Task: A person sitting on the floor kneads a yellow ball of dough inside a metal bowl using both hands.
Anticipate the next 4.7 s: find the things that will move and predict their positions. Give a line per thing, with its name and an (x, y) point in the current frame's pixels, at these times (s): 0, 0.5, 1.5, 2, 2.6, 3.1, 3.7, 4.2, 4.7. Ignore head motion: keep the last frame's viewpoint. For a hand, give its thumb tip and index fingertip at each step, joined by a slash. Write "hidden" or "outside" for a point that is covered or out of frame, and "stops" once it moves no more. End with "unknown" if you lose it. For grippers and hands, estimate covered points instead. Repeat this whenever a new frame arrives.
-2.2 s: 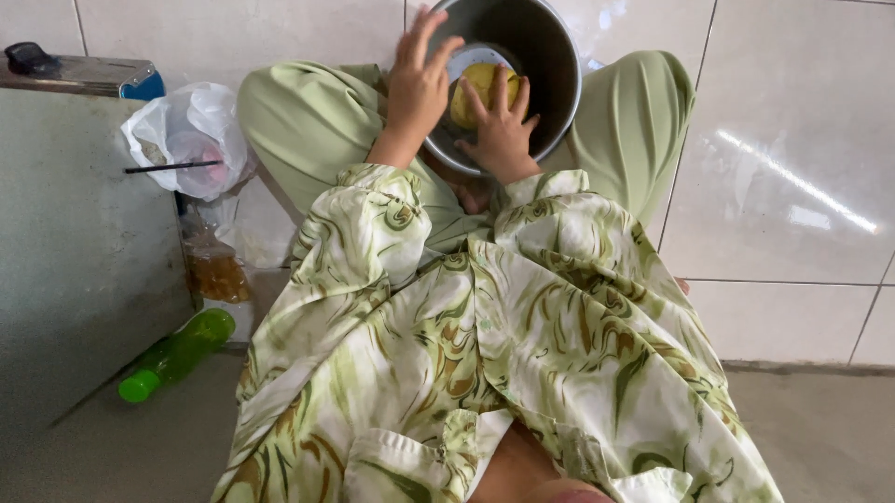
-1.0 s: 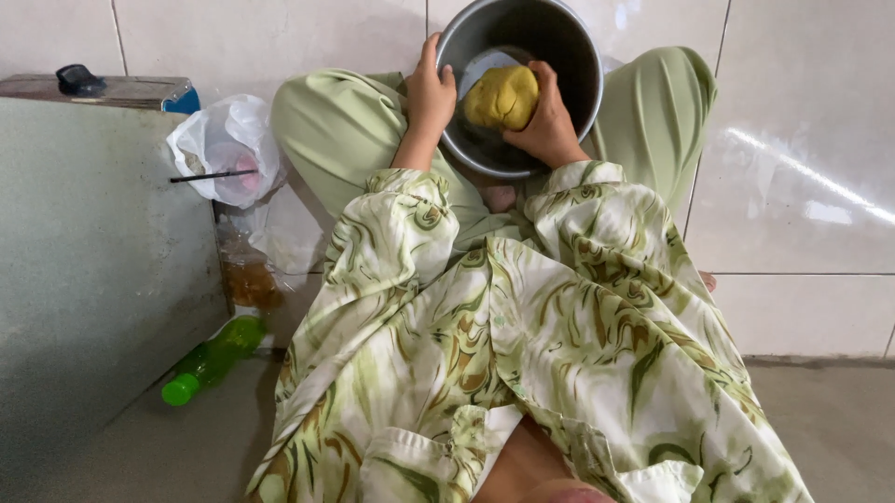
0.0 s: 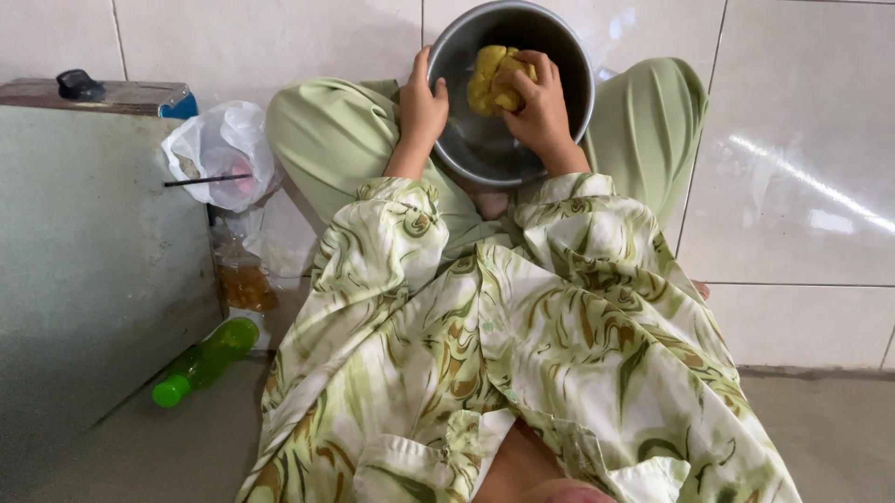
yellow dough ball: (501, 81) (510, 101) (506, 111) (498, 105) (507, 102) (505, 102) (504, 84) (492, 111) (496, 107)
right hand: (504, 107)/(499, 84) (499, 135)/(512, 69) (502, 144)/(505, 80) (490, 126)/(490, 75) (505, 142)/(495, 94) (486, 106)/(510, 71) (512, 119)/(495, 68) (485, 141)/(490, 83) (493, 113)/(502, 79)

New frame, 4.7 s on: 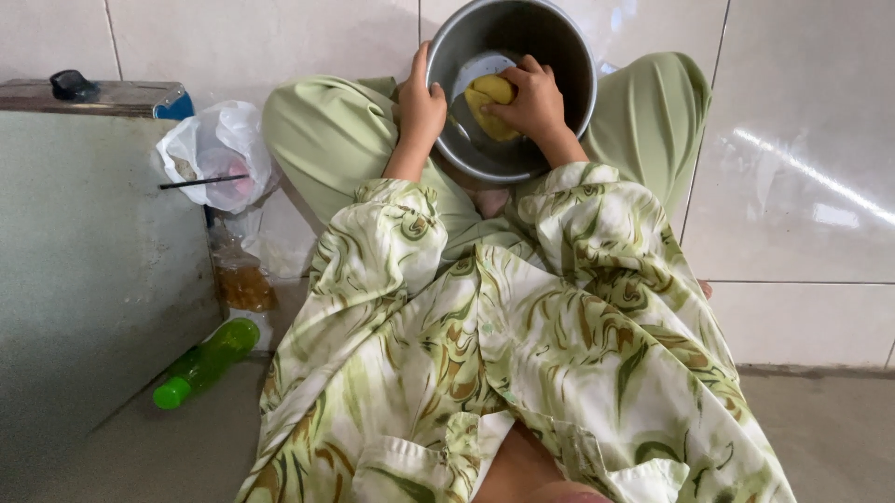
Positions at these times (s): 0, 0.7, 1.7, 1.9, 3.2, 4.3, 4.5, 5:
yellow dough ball: (494, 106) (494, 108) (506, 113) (507, 107) (490, 97) (484, 107) (479, 101) (487, 77)
round metal bowl: (509, 91) (509, 94) (506, 94) (509, 94) (510, 90) (502, 88) (496, 95) (488, 85)
left hand: (432, 90)/(428, 42) (431, 88)/(426, 43) (432, 89)/(428, 43) (432, 88)/(427, 42) (431, 85)/(426, 41) (519, 143)/(516, 87) (494, 130)/(515, 69) (502, 86)/(506, 45)
right hand: (491, 112)/(500, 79) (495, 136)/(486, 80) (497, 153)/(501, 87) (496, 152)/(489, 84) (483, 131)/(477, 60) (543, 75)/(534, 61) (587, 50)/(604, 25) (548, 62)/(566, 35)

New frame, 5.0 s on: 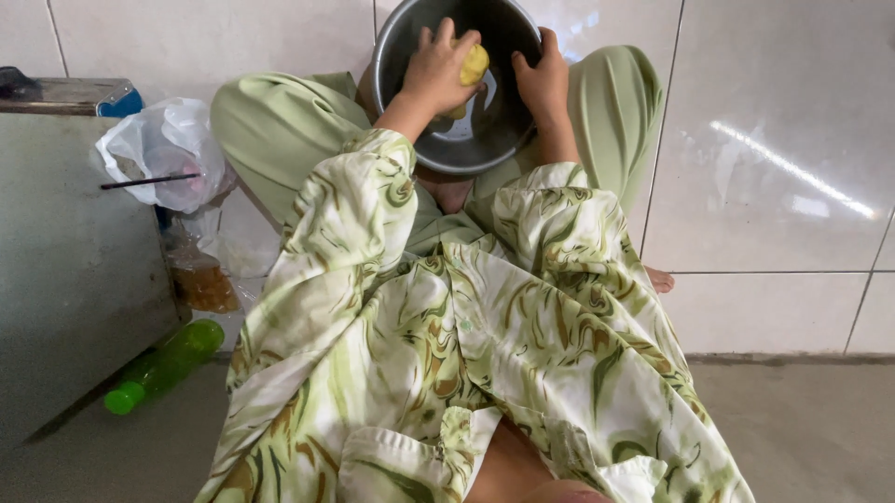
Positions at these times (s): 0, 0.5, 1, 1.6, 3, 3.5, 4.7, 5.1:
yellow dough ball: (459, 73) (444, 92) (453, 84) (462, 96) (456, 94) (486, 85) (500, 84) (488, 79)
round metal bowl: (460, 81) (462, 86) (463, 86) (468, 87) (474, 88) (473, 86) (499, 82) (498, 86)
left hand: (473, 82)/(477, 40) (443, 125)/(463, 65) (463, 92)/(469, 58) (474, 126)/(505, 58) (471, 100)/(461, 58) (483, 98)/(490, 63) (430, 56)/(420, 16) (431, 60)/(419, 26)
right hand: (519, 58)/(536, 30) (520, 60)/(538, 30) (522, 59)/(546, 26) (525, 63)/(548, 32) (531, 65)/(554, 32) (533, 64)/(551, 32) (472, 103)/(476, 59) (478, 116)/(488, 54)

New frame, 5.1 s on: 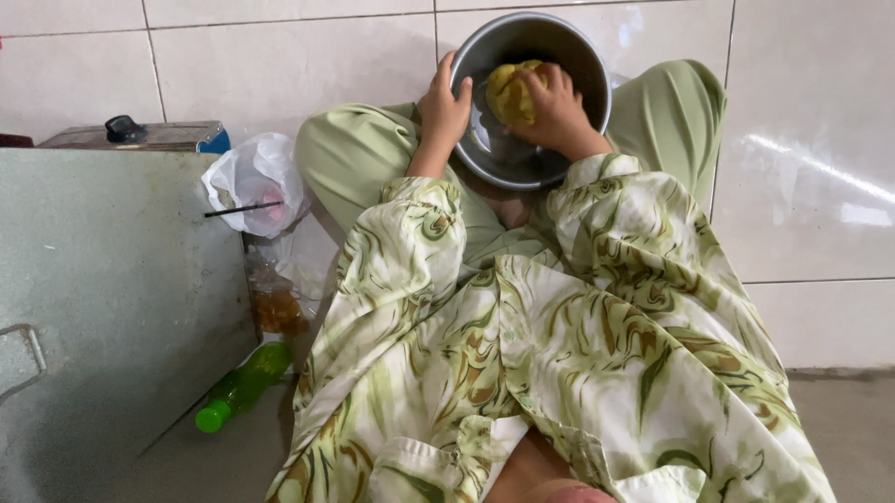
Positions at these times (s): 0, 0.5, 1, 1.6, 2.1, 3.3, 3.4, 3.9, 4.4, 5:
yellow dough ball: (519, 94) (516, 83) (522, 128) (512, 120) (523, 102) (522, 82) (515, 98) (493, 105) (525, 88) (510, 121)
right hand: (511, 129)/(518, 72) (528, 111)/(513, 52) (514, 135)/(526, 91) (496, 84)/(516, 86) (528, 76)/(546, 79) (517, 97)/(535, 69) (517, 110)/(536, 111) (478, 135)/(475, 86) (509, 94)/(532, 37) (489, 133)/(496, 78)

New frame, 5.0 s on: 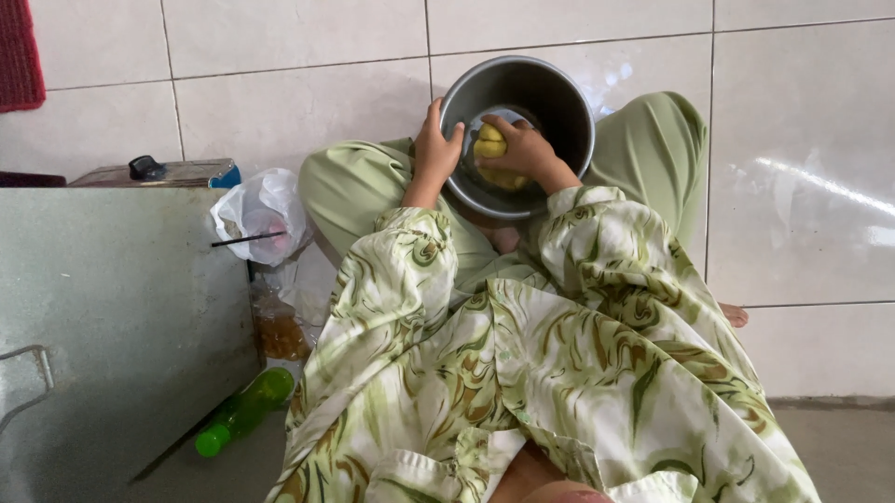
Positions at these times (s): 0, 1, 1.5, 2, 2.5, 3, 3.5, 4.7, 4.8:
yellow dough ball: (501, 155) (512, 167) (497, 151) (499, 144) (510, 138) (509, 145) (515, 125) (488, 148) (487, 151)
right hand: (481, 166)/(486, 116) (494, 181)/(493, 148) (478, 118)/(490, 116) (474, 172)/(485, 109) (501, 155)/(502, 113) (488, 178)/(483, 124) (495, 119)/(508, 95) (482, 161)/(481, 124) (484, 160)/(482, 126)

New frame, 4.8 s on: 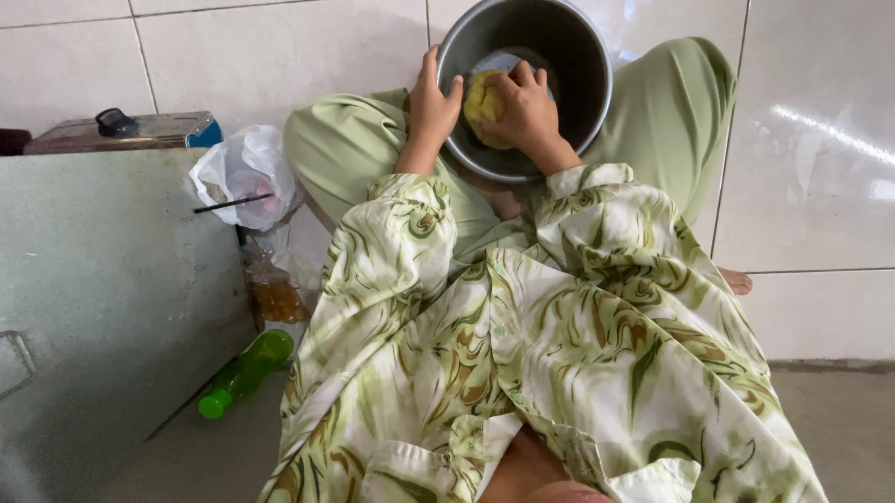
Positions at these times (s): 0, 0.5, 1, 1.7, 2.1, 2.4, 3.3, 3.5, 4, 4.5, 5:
yellow dough ball: (494, 109) (515, 112) (507, 94) (508, 116) (490, 117) (497, 92) (501, 90) (493, 86) (505, 94) (503, 98) (500, 113)
left hand: (457, 82)/(440, 45) (457, 84)/(441, 48) (459, 81)/(440, 45) (458, 85)/(439, 50) (458, 84)/(438, 48) (458, 82)/(437, 46) (514, 107)/(516, 61) (500, 115)/(503, 76) (525, 138)/(530, 65) (513, 124)/(518, 81) (513, 140)/(541, 96)
right hand: (489, 120)/(489, 80) (495, 127)/(522, 68) (489, 93)/(500, 55) (516, 138)/(521, 73) (465, 134)/(476, 84) (480, 76)/(510, 51) (562, 57)/(580, 29) (566, 58)/(584, 30) stops

